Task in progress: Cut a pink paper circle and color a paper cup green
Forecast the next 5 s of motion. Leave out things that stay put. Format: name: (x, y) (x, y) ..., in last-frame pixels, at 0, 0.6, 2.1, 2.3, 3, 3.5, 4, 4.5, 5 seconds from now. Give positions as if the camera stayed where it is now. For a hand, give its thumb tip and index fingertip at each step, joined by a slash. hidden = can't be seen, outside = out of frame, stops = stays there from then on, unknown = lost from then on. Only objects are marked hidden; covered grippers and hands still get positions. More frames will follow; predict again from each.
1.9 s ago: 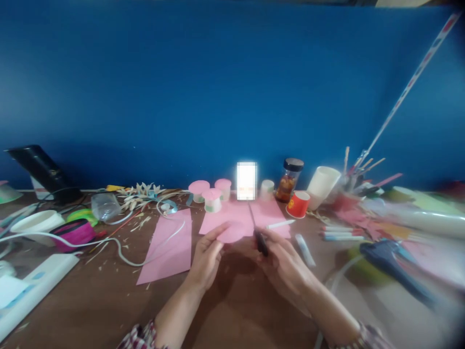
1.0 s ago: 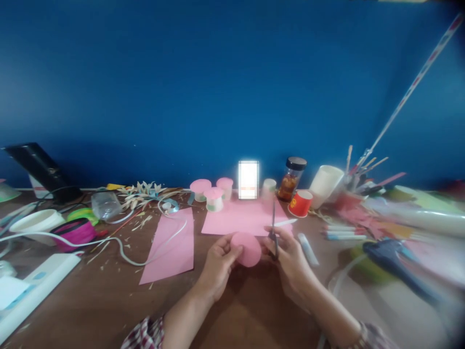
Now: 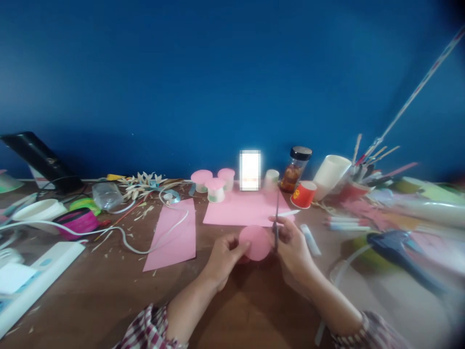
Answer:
pink paper circle: (255, 242) (254, 242) (227, 219) (228, 219) (231, 222) stops
black-handled scissors: (277, 226) (276, 228) (253, 258) stops
left hand: (252, 240)/(252, 242) (251, 241)/(250, 249) (226, 220)/(225, 226) (228, 221)/(227, 227) stops
right hand: (263, 233)/(270, 219) (263, 233)/(270, 219) (244, 262)/(241, 258) stops

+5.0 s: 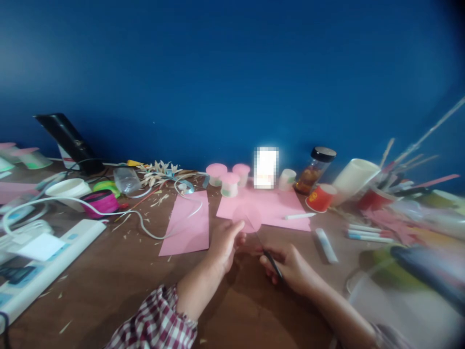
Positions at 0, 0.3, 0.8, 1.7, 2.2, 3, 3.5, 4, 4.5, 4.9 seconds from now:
pink paper circle: (247, 218) (247, 218) (247, 217) (234, 209) (235, 206) (269, 231) (270, 229) (271, 229) (267, 230) (256, 227)
black-handled scissors: (268, 255) (268, 255) (268, 254) (271, 249) (272, 259) (274, 266) stops
left hand: (246, 220)/(242, 225) (247, 220)/(242, 225) (244, 220)/(241, 224) (235, 211)/(232, 215) (235, 212)/(232, 216) (265, 235)/(262, 235) (268, 236)/(266, 232) (273, 241)/(268, 230) (260, 231)/(254, 232) (253, 227)/(247, 226)
right hand: (258, 257)/(253, 251) (259, 256)/(254, 252) (260, 257)/(254, 252) (274, 264)/(273, 252) (282, 278)/(268, 253) (274, 239)/(273, 245) (270, 236)/(271, 240) (271, 236)/(272, 238) (280, 233)/(278, 227) (321, 244)/(322, 233)

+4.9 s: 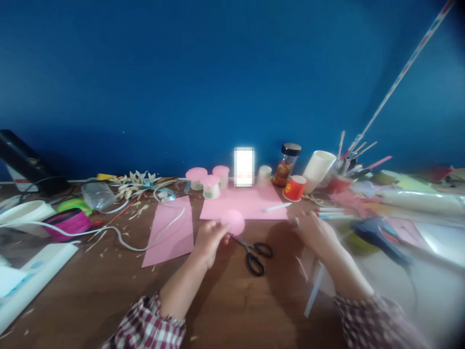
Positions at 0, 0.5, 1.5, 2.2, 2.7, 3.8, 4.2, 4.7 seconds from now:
pink paper circle: (232, 222) (215, 256) (227, 258) (230, 260) stops
black-handled scissors: (251, 252) (250, 251) (288, 244) stops
white glue stick: (296, 223) (258, 260) (296, 258) (270, 275) hidden (267, 313) (277, 287) (273, 275)
translucent glue stick cap: (294, 220) (252, 257) (288, 252) (262, 256) hidden hidden (209, 235) (209, 237)
left hand: (233, 223)/(229, 224) (215, 259)/(206, 242) (241, 273)/(242, 262) (275, 302)/(266, 263) (290, 303)/(296, 316) (221, 240)/(225, 232) (215, 233)/(219, 225) (215, 276)/(221, 270)
right hand: (296, 229)/(297, 219) (273, 266)/(257, 255) (285, 261)/(278, 258) (280, 240)/(254, 260) (277, 276)/(252, 271) (274, 321)/(257, 334) (278, 293)/(269, 304) (266, 279)/(265, 271)

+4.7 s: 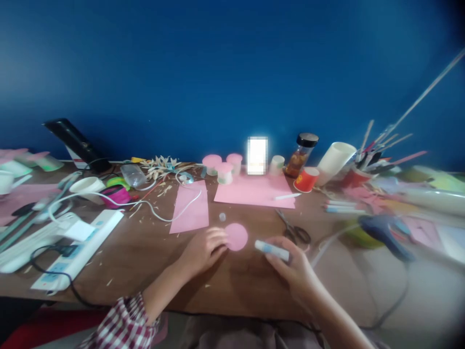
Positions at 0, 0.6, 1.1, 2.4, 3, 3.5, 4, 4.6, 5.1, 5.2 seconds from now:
white glue stick: (272, 251) (259, 237) (254, 237) (250, 233) (243, 238) (243, 239) (247, 235) (244, 238) (243, 240) (247, 237)
left hand: (225, 247)/(231, 243) (231, 251)/(238, 250) (230, 251)/(237, 248) (232, 235)/(235, 235) (230, 235)/(234, 235) (232, 235)/(235, 237) stops
right hand: (266, 254)/(267, 248) (256, 233)/(256, 238) (248, 239)/(251, 237) (248, 237)/(251, 229) (242, 244)/(241, 233) (242, 244)/(240, 236) (246, 240)/(246, 230) (244, 243)/(242, 235) stops

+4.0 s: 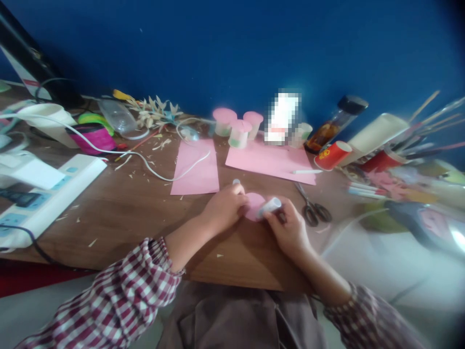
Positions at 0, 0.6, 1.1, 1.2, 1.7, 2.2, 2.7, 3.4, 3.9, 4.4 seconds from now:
pink paper circle: (254, 207) (253, 207) (253, 208) (254, 207) (256, 207) (261, 198) (277, 186) (280, 180) (280, 180) (283, 174)
white glue stick: (270, 207) (265, 209) (264, 211) (269, 209) (297, 198) (302, 190) (301, 194) (299, 203) stops
left hand: (249, 205)/(249, 208) (249, 205)/(249, 208) (249, 205)/(248, 209) (249, 205)/(248, 210) (247, 205)/(248, 197) (255, 198)/(253, 190) (277, 179)/(273, 176) (282, 185)/(276, 190) (287, 189)/(281, 184) unknown
right hand: (267, 212)/(268, 200) (264, 215)/(262, 206) (263, 217)/(260, 209) (265, 215)/(262, 207) (290, 204)/(300, 188) (299, 191)/(303, 187) (288, 189)/(284, 191) (291, 184)/(288, 186) (293, 179)/(291, 186) (296, 179)/(292, 189)

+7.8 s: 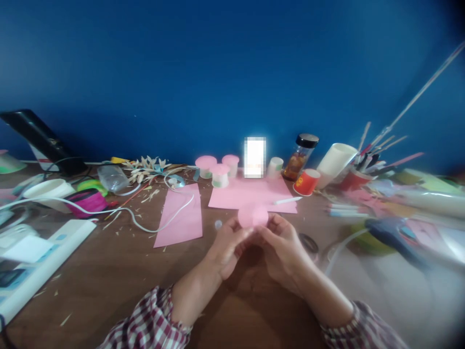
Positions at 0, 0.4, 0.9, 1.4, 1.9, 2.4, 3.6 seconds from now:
pink paper circle: (253, 215) (248, 218) (250, 217) (247, 221) (248, 221) (249, 219) (265, 184)
left hand: (256, 228)/(254, 216) (252, 224)/(254, 216) (258, 228)/(257, 217) (252, 224)/(254, 217) (250, 223)/(253, 213) (257, 228)/(255, 211) (263, 255)/(269, 234)
right hand: (256, 226)/(258, 220) (254, 228)/(257, 221) (258, 224)/(261, 219) (257, 227)/(258, 222) (256, 227)/(258, 220) (258, 228)/(260, 220) (268, 179)/(270, 179)

